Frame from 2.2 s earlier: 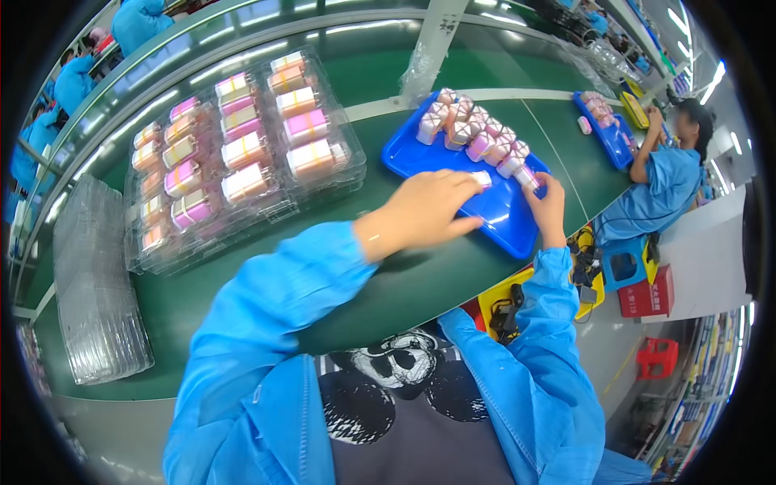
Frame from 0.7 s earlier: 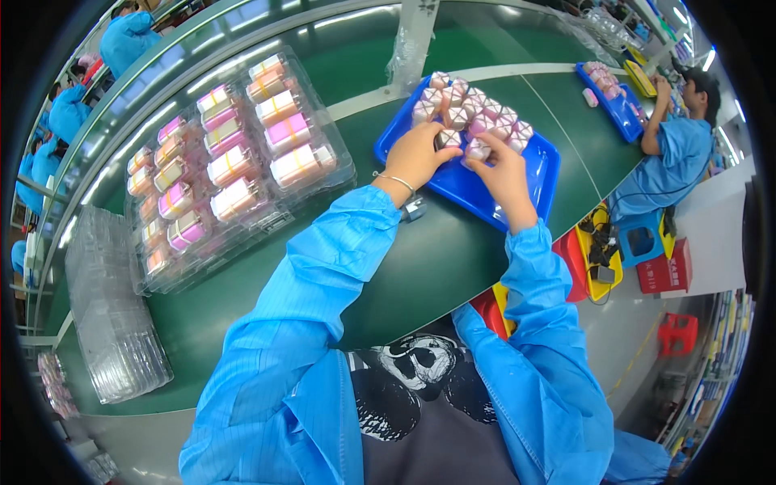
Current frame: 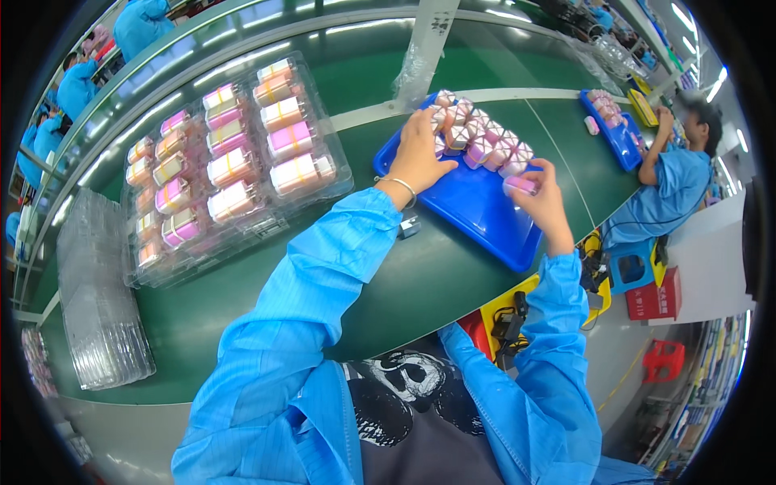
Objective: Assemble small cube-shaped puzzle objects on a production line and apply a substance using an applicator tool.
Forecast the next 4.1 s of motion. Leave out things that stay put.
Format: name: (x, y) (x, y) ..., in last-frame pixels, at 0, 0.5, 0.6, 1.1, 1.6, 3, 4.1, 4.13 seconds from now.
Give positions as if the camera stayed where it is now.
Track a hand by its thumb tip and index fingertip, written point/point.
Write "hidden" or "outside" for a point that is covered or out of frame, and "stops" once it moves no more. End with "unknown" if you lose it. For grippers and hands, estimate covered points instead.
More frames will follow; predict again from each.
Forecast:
bunch of nine banded puzzle blocks: (483, 137) (483, 137) (483, 137) (489, 142) (487, 148) (423, 215) (234, 297) (234, 297)
banded pink and white puzzle block: (521, 186) (530, 182) (530, 182) (515, 169) (498, 182) hidden hidden hidden
left hand: (453, 162)/(429, 109) (467, 154)/(431, 98) (470, 155)/(434, 96) (475, 167)/(462, 105) (484, 178)/(479, 138) (427, 250)/(402, 190) (217, 332)/(194, 294) (217, 324)/(196, 288)
right hand: (511, 193)/(532, 161) (514, 185)/(552, 153) (510, 185)/(552, 154) (501, 164)/(519, 133) (491, 168)/(505, 143) (443, 240)/(449, 229) (328, 287)/(354, 196) (371, 237)/(411, 160)

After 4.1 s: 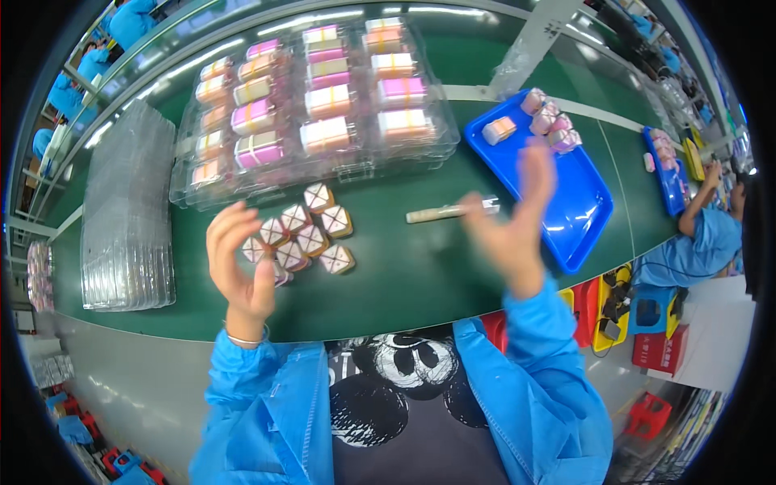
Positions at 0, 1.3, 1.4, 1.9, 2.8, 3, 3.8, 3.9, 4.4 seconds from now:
metal tool with pale handle: (451, 211) (451, 211) (451, 211) (451, 211) (451, 211) (451, 211) (479, 227) (482, 230) (504, 243)
bunch of four banded puzzle blocks: (555, 127) (557, 139) (557, 136) (577, 154) (454, 198) (440, 186) (440, 183) (439, 187) (441, 198)
pink and white puzzle block with pale base: hidden hidden hidden hidden (402, 238) (397, 243) (377, 264) stops
left hand: (283, 257)/(266, 213) (544, 113)/(534, 86) (544, 110)/(535, 91) (563, 163)/(562, 138) (407, 254)/(397, 217) (419, 264)/(409, 224) (468, 266)/(470, 253) (468, 268)/(472, 253) (474, 265)/(472, 248)
right hand: (459, 206)/(516, 144) (548, 148)/(563, 128) (548, 146)/(563, 130) (563, 146)/(579, 138) (435, 191)/(455, 173) (423, 184)/(446, 165) (418, 189)/(441, 165) (417, 196)/(439, 167) (555, 116)/(571, 112)

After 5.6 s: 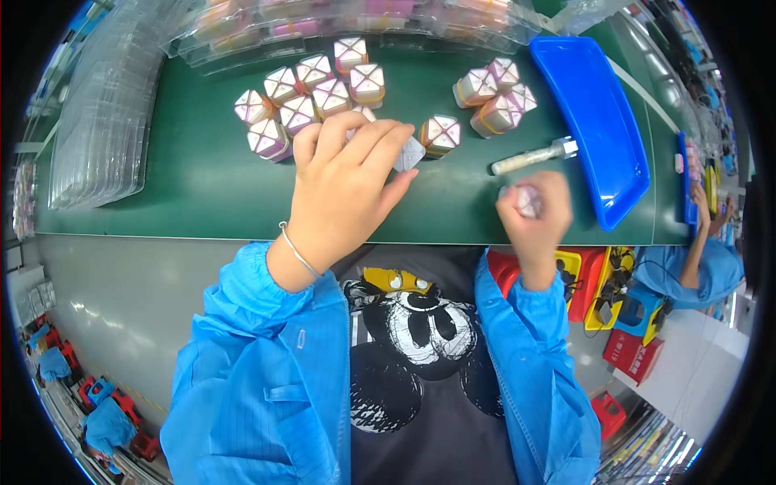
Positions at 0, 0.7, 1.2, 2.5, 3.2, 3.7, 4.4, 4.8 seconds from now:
metal tool with pale handle: (533, 156) (533, 156) (533, 156) (471, 165) (464, 179) (434, 193) (440, 181) (440, 182)
pink and white puzzle block with pale base: (405, 152) (391, 189) (402, 189) (401, 189) (404, 190) (401, 193) stops
banded pink and white puzzle block: (526, 201) (509, 204) (503, 194) hidden (497, 192) stops
left hand: (398, 175)/(409, 134) (378, 213)/(379, 168) (400, 211)/(394, 165) (418, 211)/(406, 166) (415, 208)/(405, 167) stops
right hand: (520, 191)/(532, 186) (494, 195)/(506, 188) (489, 191)/(501, 170) (424, 181)/(429, 157) (403, 192)/(415, 177) (403, 192)/(425, 207) (400, 140)/(439, 182) (396, 139)/(436, 182)

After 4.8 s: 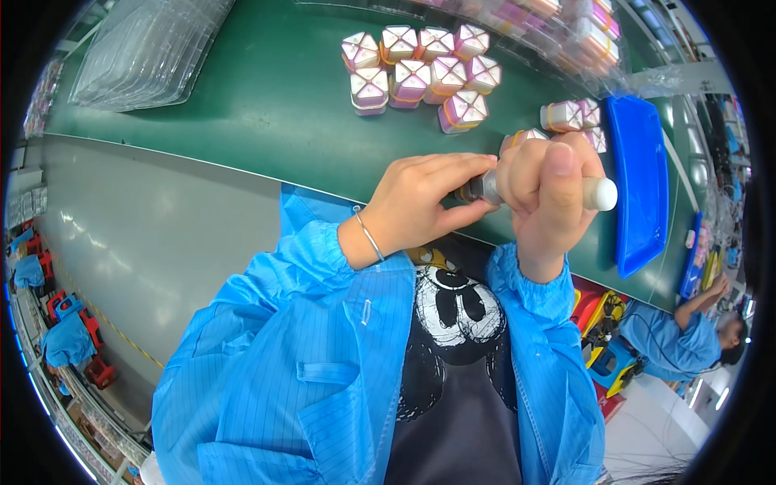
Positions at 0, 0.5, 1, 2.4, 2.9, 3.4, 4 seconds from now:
metal tool with pale handle: (540, 190) (641, 233) (544, 222) (535, 228) (538, 229) (533, 226) (543, 237)
pink and white puzzle block with pale base: (470, 188) (474, 187) (459, 204) (474, 196) (502, 189) (501, 195) (506, 194)
left hand: (486, 207)/(490, 164) (485, 224)/(489, 168) (470, 249)/(476, 166) (472, 231)/(474, 160) (467, 200)/(460, 139) (469, 183)/(466, 169) (464, 206)/(472, 157)
right hand: (548, 143)/(551, 191) (699, 204)/(668, 214) (514, 185)/(504, 170) (521, 211)/(498, 167) (515, 206)/(517, 161) (533, 175)/(502, 189) (504, 217)/(526, 172)

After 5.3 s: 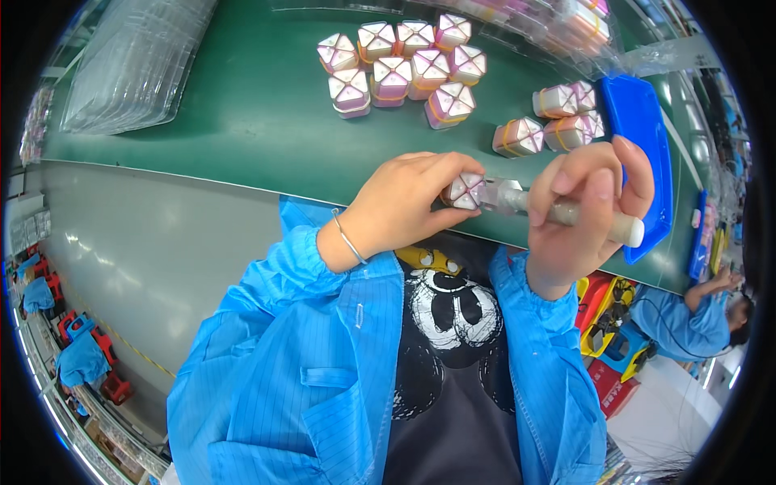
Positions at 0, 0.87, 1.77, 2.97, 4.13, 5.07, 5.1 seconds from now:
metal tool with pale handle: (560, 211) (548, 219) (542, 228) (645, 269) (597, 226) stops
pink and white puzzle block with pale base: (464, 190) (466, 190) (424, 177) (561, 207) (524, 210) stops
left hand: (465, 213)/(474, 175) (465, 213)/(476, 173) (406, 125)/(461, 134) (557, 231)/(569, 189) (534, 236)/(553, 190) stops
right hand: (607, 181)/(618, 130) (570, 179)/(565, 169) (511, 194)/(506, 162) (665, 229)/(671, 210) (652, 213)/(609, 207) (633, 192)/(603, 208) (637, 198)/(605, 211)

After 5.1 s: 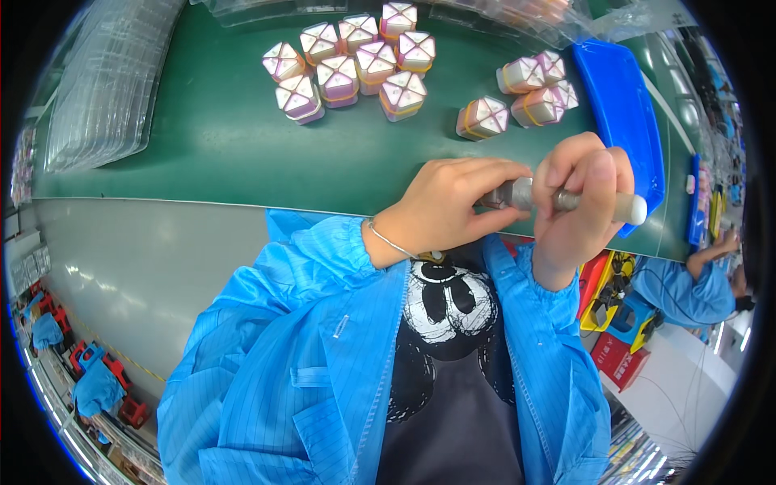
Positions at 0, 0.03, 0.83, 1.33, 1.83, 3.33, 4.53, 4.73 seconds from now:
metal tool with pale handle: (567, 200) (568, 205) (541, 197) (563, 220) (660, 266) (652, 271) (563, 185) (564, 184)
pink and white puzzle block with pale base: (497, 195) (497, 195) (492, 193) (525, 199) (655, 210) hidden hidden hidden
banded puzzle block with white top: (483, 118) (483, 118) (483, 118) (483, 118) (483, 118) (495, 169) (491, 187) (492, 187)
left hand: (515, 218)/(523, 171) (515, 219)/(523, 169) (449, 131)/(505, 151) (500, 212)/(512, 179) (457, 178)/(453, 136) (495, 189)/(500, 148) (513, 207)/(524, 171) (513, 208)/(527, 171)
right hand: (611, 165)/(579, 186) (616, 172)/(581, 189) (515, 157)/(496, 160) (561, 178)/(532, 166) (658, 228)/(668, 211) (720, 323)/(722, 296) (600, 142)/(564, 128) (599, 135)/(563, 124)

